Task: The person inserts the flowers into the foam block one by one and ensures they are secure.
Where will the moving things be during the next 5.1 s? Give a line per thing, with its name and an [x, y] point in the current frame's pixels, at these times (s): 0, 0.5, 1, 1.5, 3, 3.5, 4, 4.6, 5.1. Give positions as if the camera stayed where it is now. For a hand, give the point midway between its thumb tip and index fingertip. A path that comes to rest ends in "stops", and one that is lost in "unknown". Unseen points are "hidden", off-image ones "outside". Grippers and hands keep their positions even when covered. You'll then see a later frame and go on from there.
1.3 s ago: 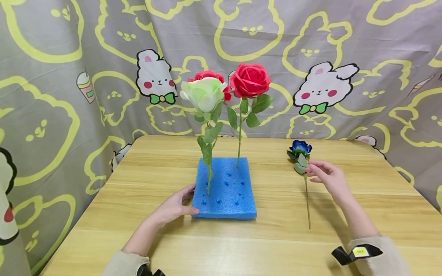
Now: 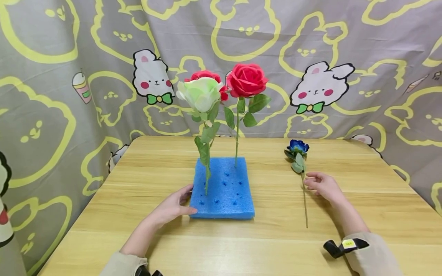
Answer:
blue artificial rose: [300, 163] [300, 163] [295, 165] [299, 154] [316, 127] [285, 129] [267, 136] [253, 142] [249, 144]
right hand: [306, 178] [304, 182] [300, 186] [301, 180] [292, 161] [268, 165] [256, 171] [248, 176] [245, 179]

